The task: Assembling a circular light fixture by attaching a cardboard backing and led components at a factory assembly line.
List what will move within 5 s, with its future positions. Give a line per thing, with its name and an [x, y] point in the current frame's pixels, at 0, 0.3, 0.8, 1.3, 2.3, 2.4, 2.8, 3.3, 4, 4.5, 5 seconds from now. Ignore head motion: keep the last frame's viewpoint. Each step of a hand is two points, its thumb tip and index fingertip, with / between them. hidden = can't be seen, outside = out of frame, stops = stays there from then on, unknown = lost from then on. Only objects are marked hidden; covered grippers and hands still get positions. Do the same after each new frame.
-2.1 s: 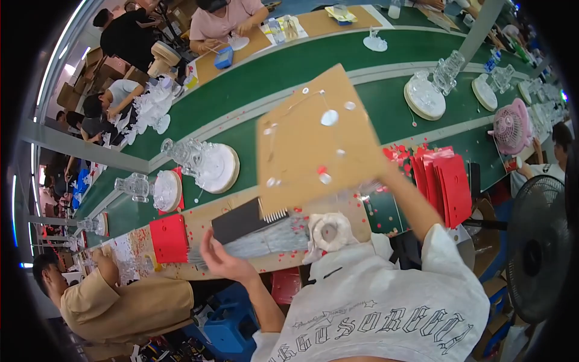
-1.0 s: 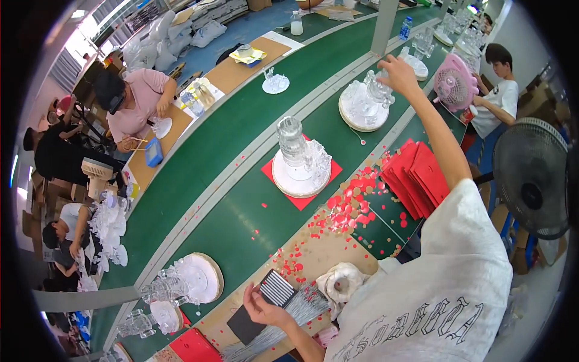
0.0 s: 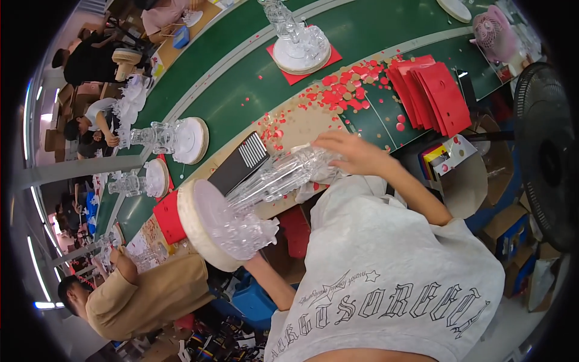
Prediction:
clear crystal lamp with round white base: [237, 213] [259, 191] [315, 146] [315, 135] [294, 121] [295, 121] [296, 125] [312, 176] hidden hidden hidden
square brown and red cardboard backing: hidden hidden hidden hidden [456, 102] [456, 102] [464, 74] [307, 99] [312, 133] stops
left hand: [229, 230]/[223, 213] [219, 223]/[223, 199] [257, 190]/[263, 160] [251, 189]/[250, 163] [255, 163]/[274, 185] [255, 162]/[275, 183] [259, 170]/[278, 190] [271, 179]/[295, 189] [280, 193]/[302, 187] [287, 186]/[294, 182] [279, 158]/[241, 131]
right hand: [333, 165]/[315, 146] [328, 164]/[311, 151] [324, 197]/[307, 166] [331, 194]/[295, 174] [436, 108]/[451, 106] [436, 108]/[451, 105] [470, 81]/[474, 85] [358, 62]/[350, 51] [346, 105]/[334, 74] [351, 111]/[336, 73] [355, 116]/[344, 75]

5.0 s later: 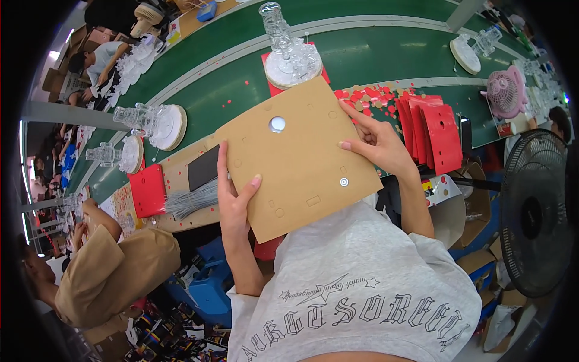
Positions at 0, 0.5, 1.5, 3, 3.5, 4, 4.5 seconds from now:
square brown and red cardboard backing: [297, 158] [298, 156] [303, 158] [304, 144] [304, 143] [308, 141] [315, 143]
left hand: [259, 178]/[224, 141] [261, 175]/[228, 136] [266, 172]/[238, 130] [315, 209]/[291, 152] [317, 199]/[316, 165] [324, 197]/[324, 165] [325, 198]/[314, 153]
right hand: [344, 145]/[341, 101] [344, 147]/[342, 101] [345, 157]/[345, 103] [358, 175]/[347, 146] [358, 174]/[349, 149] [337, 189]/[332, 177] [349, 116]/[342, 101]

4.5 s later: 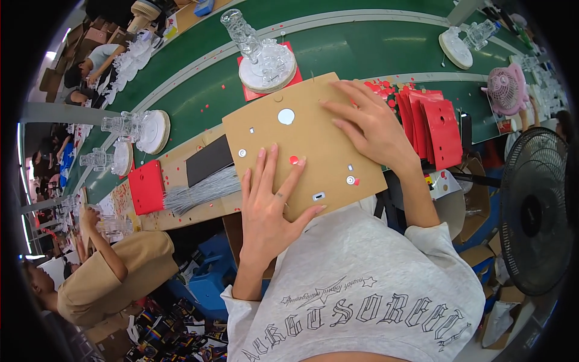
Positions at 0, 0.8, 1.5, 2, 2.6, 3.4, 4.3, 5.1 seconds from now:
square brown and red cardboard backing: [303, 149] [304, 133] [308, 134] [295, 135] stops
thin silver tie wire: hidden hidden hidden [413, 124] [408, 96] [420, 91] [410, 103] [410, 114]
left hand: [315, 208]/[302, 161] [325, 170]/[321, 129] [329, 178]/[325, 134] [322, 190]/[325, 141] [324, 189]/[335, 148] [321, 191]/[337, 152] [318, 194]/[337, 153] [316, 192]/[336, 155]
right hand: [341, 119]/[333, 102] [344, 145]/[346, 145] [308, 157]/[308, 155] [448, 117]/[446, 112] [366, 145]/[349, 141] [370, 152]/[352, 139] [371, 154]/[348, 142] [365, 156]/[345, 142]

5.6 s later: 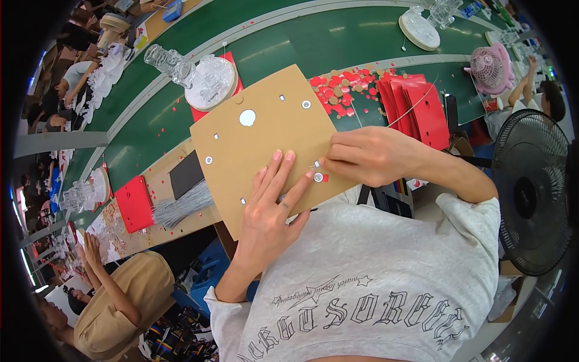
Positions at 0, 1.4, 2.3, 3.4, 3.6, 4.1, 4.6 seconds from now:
square brown and red cardboard backing: [271, 149] [278, 143] [278, 161] [271, 159] [271, 159] [267, 158] [274, 162]
thin silver tie wire: [396, 122] [311, 165] [348, 165] [342, 153] [348, 153] [336, 152] [334, 170]
left hand: [300, 207]/[313, 173] [279, 183]/[270, 183] [258, 206]/[223, 159] [258, 202]/[218, 155] [256, 204]/[217, 154] [254, 207]/[217, 153] [249, 203]/[246, 192]
right hand: [347, 168]/[331, 156] [336, 191]/[319, 147] [289, 202]/[263, 199] [307, 194]/[278, 186] [300, 197]/[271, 190] [295, 193]/[274, 186] [289, 224]/[273, 192]

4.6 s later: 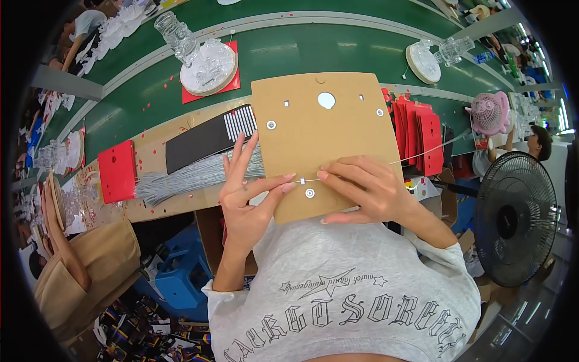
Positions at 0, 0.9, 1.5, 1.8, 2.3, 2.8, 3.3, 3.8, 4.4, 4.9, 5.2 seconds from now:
square brown and red cardboard backing: [326, 147] [318, 157] [325, 162] [321, 163] [330, 166] [335, 168] [343, 166] [350, 167] [351, 166] [361, 164] [361, 166]
thin silver tie wire: [385, 165] [374, 182] [388, 180] [389, 187] [395, 193] [399, 194] [405, 191] [410, 190] [412, 191] [415, 190] [418, 187]
left hand: [284, 185]/[287, 173] [277, 168]/[275, 139] [329, 201]/[357, 166] [333, 186]/[350, 145] [342, 182]/[358, 136] [345, 182]/[365, 137] [353, 179]/[369, 136] [360, 181]/[376, 134] [362, 181]/[380, 138] [367, 178]/[385, 124] [373, 149]/[383, 117]
right hand: [327, 212]/[325, 175] [324, 228]/[315, 197] [483, 112]/[480, 94] [409, 116]/[397, 105] [386, 146]/[375, 128] [388, 145]/[375, 129] [396, 142]/[382, 131] [404, 140]/[388, 133] [404, 144]/[393, 133] [405, 148]/[401, 135] [402, 151]/[398, 138]

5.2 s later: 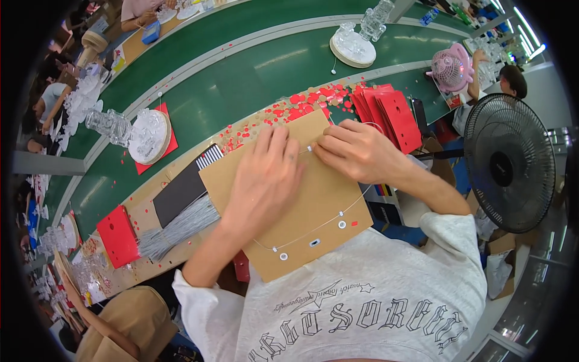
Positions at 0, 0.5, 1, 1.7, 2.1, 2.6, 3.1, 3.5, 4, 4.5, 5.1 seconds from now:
square brown and red cardboard backing: [285, 194] [295, 189] [301, 187] [312, 179] [315, 176] [319, 173] [323, 170] [323, 168] [317, 167] [311, 160] [306, 158]
thin silver tie wire: [362, 195] [357, 202] [360, 199] [366, 187] [369, 183] [374, 179] [375, 178] [376, 175] [371, 176] [361, 172] [351, 179]
left hand: [297, 169]/[294, 132] [271, 168]/[267, 165] [249, 172]/[210, 135] [267, 170]/[225, 130] [271, 166]/[232, 125] [275, 164]/[240, 123] [280, 164]/[243, 121] [282, 160]/[242, 119] [267, 156]/[262, 136] [254, 155]/[255, 157] [247, 166]/[244, 171]
right hand: [334, 159]/[323, 148] [331, 156]/[328, 151] [306, 155]/[295, 151] [306, 166]/[290, 151] [316, 163]/[284, 153] [320, 159]/[289, 148] [323, 153]/[301, 142] [320, 153]/[300, 142] [330, 143]/[320, 125] [358, 161]/[363, 140] [354, 173]/[354, 153]

